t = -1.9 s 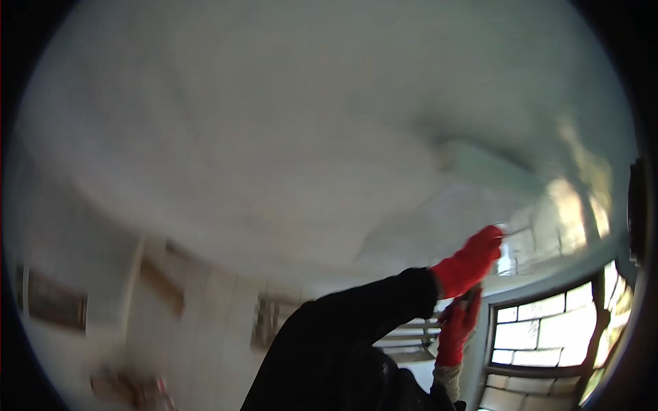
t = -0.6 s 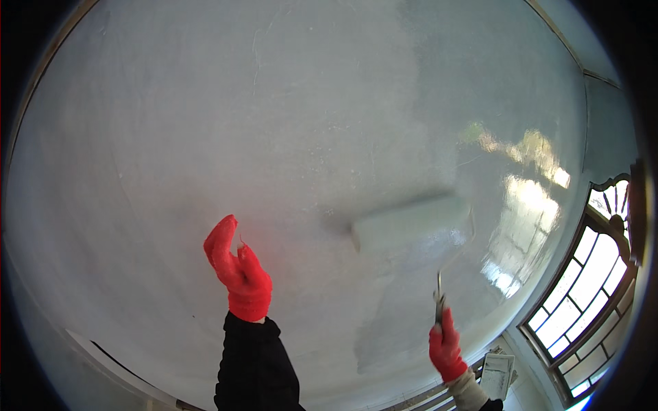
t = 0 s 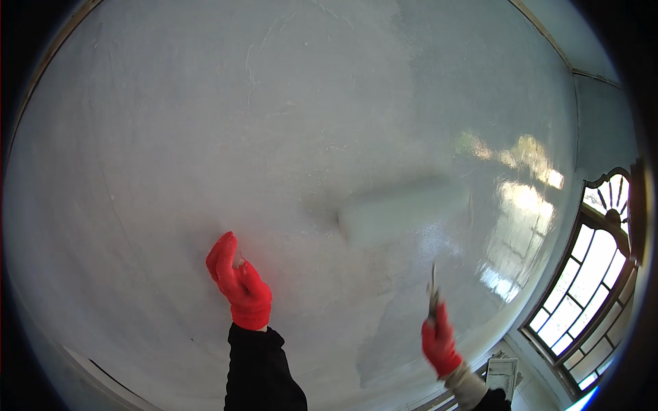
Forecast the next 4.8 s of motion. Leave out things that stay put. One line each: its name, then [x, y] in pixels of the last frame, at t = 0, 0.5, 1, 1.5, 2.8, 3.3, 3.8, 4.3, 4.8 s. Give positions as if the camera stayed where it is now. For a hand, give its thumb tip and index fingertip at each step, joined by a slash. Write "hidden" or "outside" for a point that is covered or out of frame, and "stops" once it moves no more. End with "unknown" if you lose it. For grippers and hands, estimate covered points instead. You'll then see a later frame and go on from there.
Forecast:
paint roller with pale green sleeve: [404, 211] [391, 96] [391, 84] [394, 127] [381, 59] [377, 36] [376, 45] [375, 36] outside
left hand: [243, 261]/[232, 235] [246, 261]/[235, 237] [246, 261]/[236, 236] [244, 262]/[233, 237] [250, 263]/[238, 239] [250, 262]/[239, 238] [252, 261]/[239, 237] [257, 261]/[245, 238] [262, 262]/[252, 239]
right hand: [429, 322]/[441, 295] [443, 253]/[455, 219] [442, 244]/[455, 209] [437, 276]/[449, 242] [436, 220]/[449, 184] [435, 193]/[449, 153] [441, 200]/[452, 162] [447, 180]/[456, 145] outside

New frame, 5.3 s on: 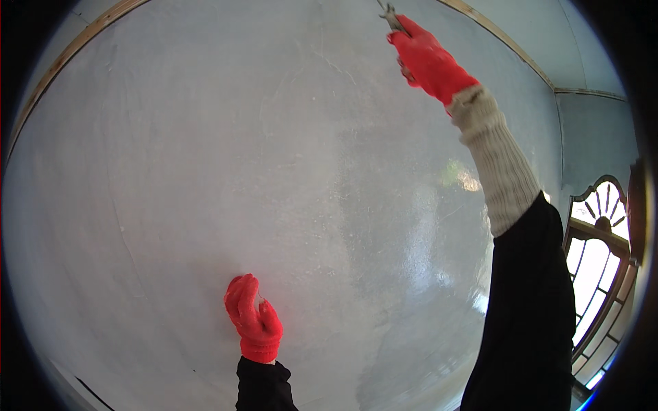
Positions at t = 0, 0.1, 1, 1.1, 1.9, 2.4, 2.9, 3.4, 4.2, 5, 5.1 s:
paint roller with pale green sleeve: [386, 9] [380, 28] [377, 210] [373, 280] [375, 296] [363, 398] outside [404, 407] [461, 356] [508, 311] [509, 307]
left hand: [262, 298]/[253, 278] [257, 298]/[249, 279] [228, 290]/[222, 262] [229, 293]/[222, 265] [395, 386]/[393, 371] outside outside outside [481, 392]/[481, 392] [497, 299]/[495, 298] [496, 297]/[494, 296]
right hand: [392, 33]/[385, 30] [383, 52]/[380, 43] [410, 328]/[420, 305] [403, 368]/[414, 348] [406, 379]/[410, 372] outside outside outside outside [530, 341]/[531, 342] [531, 335]/[532, 336]

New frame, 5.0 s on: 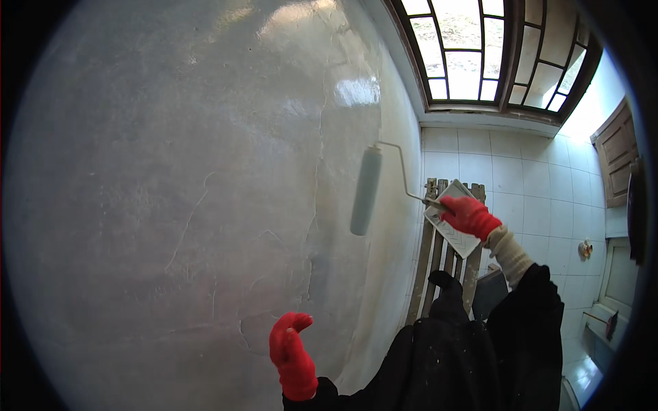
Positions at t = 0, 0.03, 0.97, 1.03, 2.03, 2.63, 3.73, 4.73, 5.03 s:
paint roller with pale green sleeve: [366, 190] [361, 187] [315, 196] [321, 197] [260, 177] [269, 167] [96, 112] [138, 87] hidden
left hand: [294, 330]/[294, 315] [288, 332]/[289, 315] [232, 362]/[230, 342] [230, 361]/[226, 342] [188, 372]/[177, 353] [183, 372]/[171, 351] [183, 394]/[175, 375] [188, 388]/[176, 368] [189, 379]/[179, 356]
right hand: [441, 215]/[443, 208] [437, 206]/[439, 200] [407, 194]/[408, 188] [408, 199]/[410, 191] [360, 179]/[370, 170] [364, 174]/[373, 166] [239, 96]/[252, 93] [243, 89]/[252, 88] [145, 38]/[166, 38]

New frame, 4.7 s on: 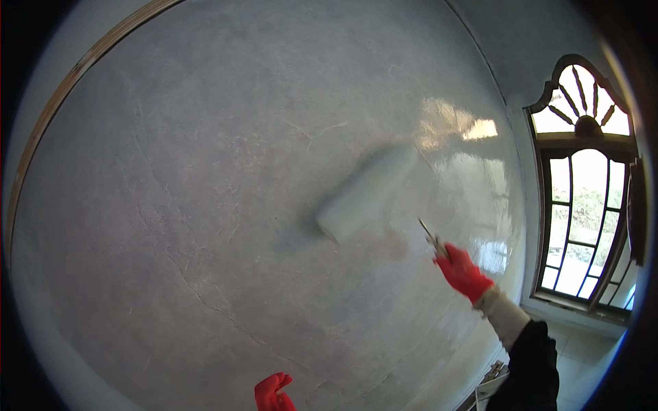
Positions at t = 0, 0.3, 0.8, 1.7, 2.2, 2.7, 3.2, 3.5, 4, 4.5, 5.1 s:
paint roller with pale green sleeve: [367, 191] [304, 122] [256, 70] [381, 187] [449, 334] [460, 361] [457, 353] [454, 345] [464, 346] [461, 341] [439, 287]
left hand: [281, 393]/[279, 377] [292, 390]/[293, 374] [269, 405]/[269, 391] [273, 404]/[272, 391] [361, 392]/[360, 386] [353, 384]/[348, 374] [349, 386]/[346, 376] [347, 383]/[344, 373] [351, 384]/[349, 375] [353, 378]/[351, 372] [311, 380]/[310, 367]
right hand: [433, 251]/[436, 250] [407, 186]/[414, 189] [351, 115]/[365, 130] [453, 239]/[456, 240] [490, 357]/[497, 357] [489, 374]/[496, 376] [489, 365]/[497, 367] [492, 362]/[498, 363] [497, 356]/[504, 359] [497, 352]/[504, 354] [491, 319]/[499, 319]

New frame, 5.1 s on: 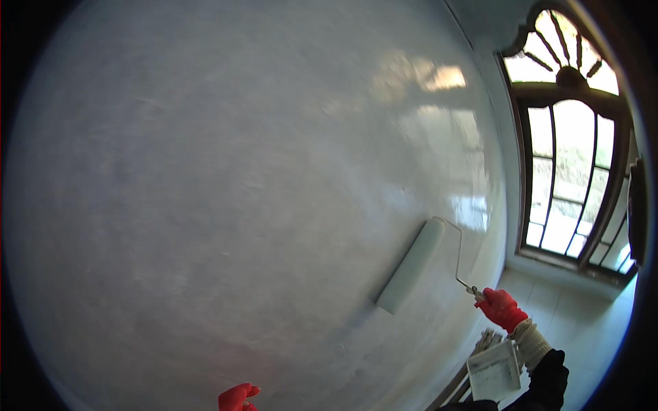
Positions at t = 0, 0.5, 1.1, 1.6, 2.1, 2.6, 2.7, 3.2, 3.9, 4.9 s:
paint roller with pale green sleeve: [411, 265] [204, 9] outside [240, 31] [447, 329] [440, 342] [440, 340] [425, 319] [227, 77] outside
left hand: [247, 403]/[246, 388] [181, 410]/[171, 394] outside/[158, 409] outside outside/[159, 391] outside/[227, 399] outside/[231, 398] [221, 408]/[211, 391] [176, 410]/[160, 393] outside
right hand: [476, 302]/[486, 300] [332, 33]/[352, 53] outside [415, 118]/[420, 140] [488, 356]/[496, 356] [470, 355]/[477, 355] [471, 352]/[478, 352] [475, 343]/[483, 343] [370, 135]/[383, 144] [268, 19]/[287, 36]

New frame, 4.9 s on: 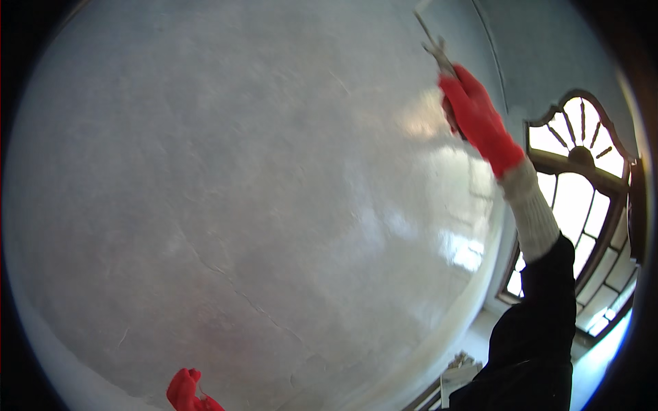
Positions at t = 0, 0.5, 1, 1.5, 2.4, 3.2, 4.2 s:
paint roller with pale green sleeve: [424, 26] [433, 333] [417, 369] [410, 358] [389, 211] outside [425, 346]
left hand: [201, 397]/[188, 375] [219, 377]/[208, 350] [271, 383]/[266, 363] [273, 376]/[269, 358] [223, 386]/[212, 359] [197, 371]/[182, 350] [226, 388]/[219, 362]
right hand: [448, 78]/[446, 89] [482, 366]/[489, 365] [443, 384]/[449, 385] [443, 379]/[449, 379] [452, 283]/[457, 283] outside [469, 377]/[475, 376]

